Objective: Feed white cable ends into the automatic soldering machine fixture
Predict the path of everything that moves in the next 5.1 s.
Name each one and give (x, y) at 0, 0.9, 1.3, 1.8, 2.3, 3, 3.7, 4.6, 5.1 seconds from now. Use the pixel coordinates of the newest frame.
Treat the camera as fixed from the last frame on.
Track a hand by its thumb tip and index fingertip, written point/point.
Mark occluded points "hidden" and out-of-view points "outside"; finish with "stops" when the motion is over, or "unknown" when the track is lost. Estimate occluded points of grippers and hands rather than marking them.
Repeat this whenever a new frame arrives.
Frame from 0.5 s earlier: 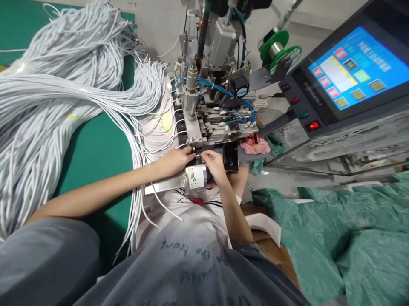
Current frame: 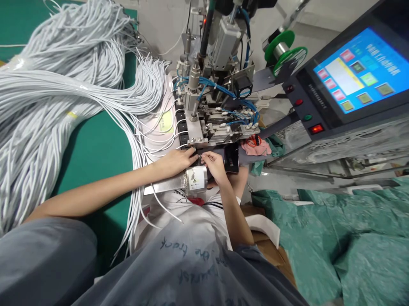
white cable: (160, 158) (160, 159) (157, 157) (151, 150) (169, 154) stops
white cable: (162, 206) (162, 206) (162, 206) (164, 204) (203, 177) (203, 173) (204, 173) (203, 171) (203, 169)
left hand: (188, 159)/(196, 155) (188, 160)/(195, 157) (181, 160)/(182, 163) (175, 148)/(177, 148) (205, 177)/(210, 171) (205, 176)/(207, 178) (195, 172)/(207, 176) (200, 174)/(203, 178) (199, 171)/(204, 173)
right hand: (202, 155)/(201, 157) (201, 154)/(201, 156) (199, 153)/(201, 159) (175, 190)/(173, 189) (203, 178)/(203, 177) (209, 170)/(207, 165) (208, 175)/(207, 175) (209, 168)/(204, 176) (208, 164)/(205, 174)

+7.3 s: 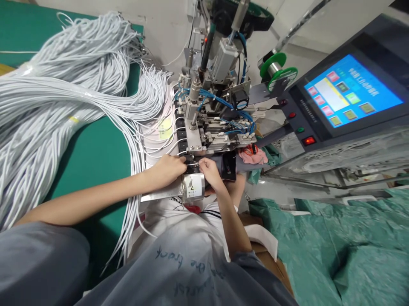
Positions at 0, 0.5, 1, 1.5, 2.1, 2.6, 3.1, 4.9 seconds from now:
white cable: (190, 165) (175, 154) (167, 168) stops
white cable: (144, 229) (139, 224) (187, 193) (204, 193) (202, 187) (201, 184) (195, 164) (180, 160)
left hand: (177, 168)/(177, 171) (176, 155)/(177, 157) (202, 196)/(208, 183) (202, 193)/(206, 195) (199, 187)/(200, 193) (197, 183)/(199, 185) (184, 166)/(187, 168) (176, 162)/(178, 165)
right hand: (199, 160)/(200, 166) (139, 219)/(142, 224) (189, 198)/(188, 204) (204, 192)/(204, 190) (206, 181)/(202, 191) (206, 177)/(204, 189) (204, 162)/(200, 162) unknown

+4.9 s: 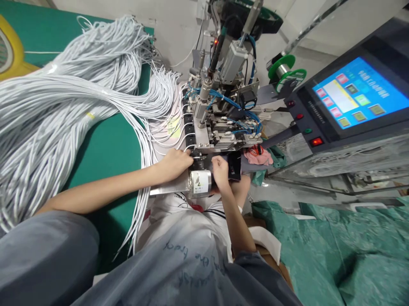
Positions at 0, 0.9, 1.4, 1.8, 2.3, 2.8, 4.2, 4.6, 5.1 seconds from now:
white cable: (190, 156) (187, 150) (183, 146) stops
white cable: hidden (146, 209) (168, 215) (204, 175) (209, 170) (208, 171) (201, 160) stops
left hand: (185, 158)/(186, 161) (184, 151)/(183, 155) (211, 197)/(204, 194) (206, 177)/(212, 174) (206, 171)/(212, 173) (206, 175)/(206, 178) (196, 164)/(200, 165) (194, 163)/(202, 160) (195, 164)/(202, 161)

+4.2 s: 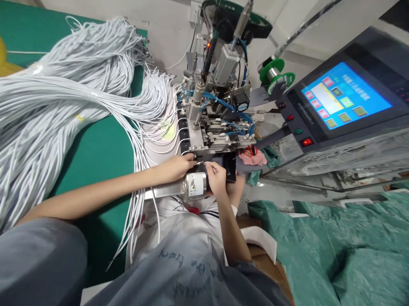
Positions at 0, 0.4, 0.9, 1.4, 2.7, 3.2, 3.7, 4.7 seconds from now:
white cable: (196, 162) (197, 162) (197, 162) (197, 162) (178, 156) stops
white cable: (158, 218) (158, 218) (158, 218) (158, 218) (203, 176) (204, 174) (201, 173) (199, 168)
left hand: (191, 166)/(195, 167) (188, 165)/(196, 162) (189, 166)/(197, 163) (190, 165)/(197, 163) (202, 175)/(206, 175) (202, 172)/(203, 178) (199, 175)/(202, 176) (194, 169)/(196, 171)
right hand: (206, 165)/(203, 166) (202, 162)/(201, 164) (202, 162)/(201, 165) (201, 160)/(201, 164) (205, 177)/(208, 176) (209, 175)/(204, 172) (205, 174)/(201, 174) (204, 166)/(206, 179)

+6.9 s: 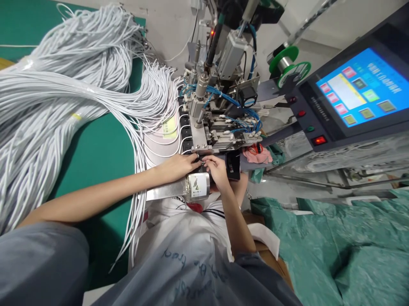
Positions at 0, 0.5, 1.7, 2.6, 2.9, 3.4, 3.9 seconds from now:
white cable: (199, 162) (198, 162) (177, 161) (177, 161) (177, 161) (177, 161) hidden
white cable: hidden hidden (191, 196) (210, 189) (208, 188) (206, 183) (200, 165)
left hand: (190, 165)/(200, 162) (189, 165)/(195, 162) (206, 187)/(209, 180) (208, 186)/(209, 190) (207, 185)/(202, 190) (205, 182)/(199, 184) (191, 166)/(193, 165)
right hand: (206, 160)/(202, 160) (202, 159)/(204, 165) (188, 193)/(187, 202) (210, 182)/(207, 187) (210, 179)/(205, 184) (209, 174)/(210, 187) (207, 162)/(204, 163)

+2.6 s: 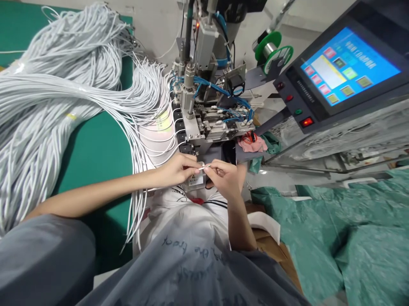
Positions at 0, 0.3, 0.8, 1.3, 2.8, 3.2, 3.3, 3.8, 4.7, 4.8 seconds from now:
white cable: (201, 168) (200, 168) (199, 166) (195, 153) (193, 152) (182, 149) (177, 145) (173, 146) (176, 148) (176, 148)
white cable: hidden hidden hidden hidden hidden hidden hidden (147, 200) (204, 169) (204, 168)
left hand: (202, 171)/(204, 175) (202, 170)/(198, 177) (200, 169)/(195, 172) (187, 156)/(189, 156) (185, 156)/(194, 153) (177, 154)/(179, 156) (176, 149)/(178, 150) (177, 149)/(177, 152) (203, 169)/(204, 174) (203, 168)/(205, 173)
right hand: (205, 167)/(202, 172) (205, 164)/(200, 170) (204, 160)/(205, 173) (203, 152)/(200, 153) (199, 150)/(200, 155) (209, 149)/(207, 154) (201, 157)/(198, 161) (144, 199)/(144, 208) (203, 168)/(205, 167) (204, 167)/(206, 162)

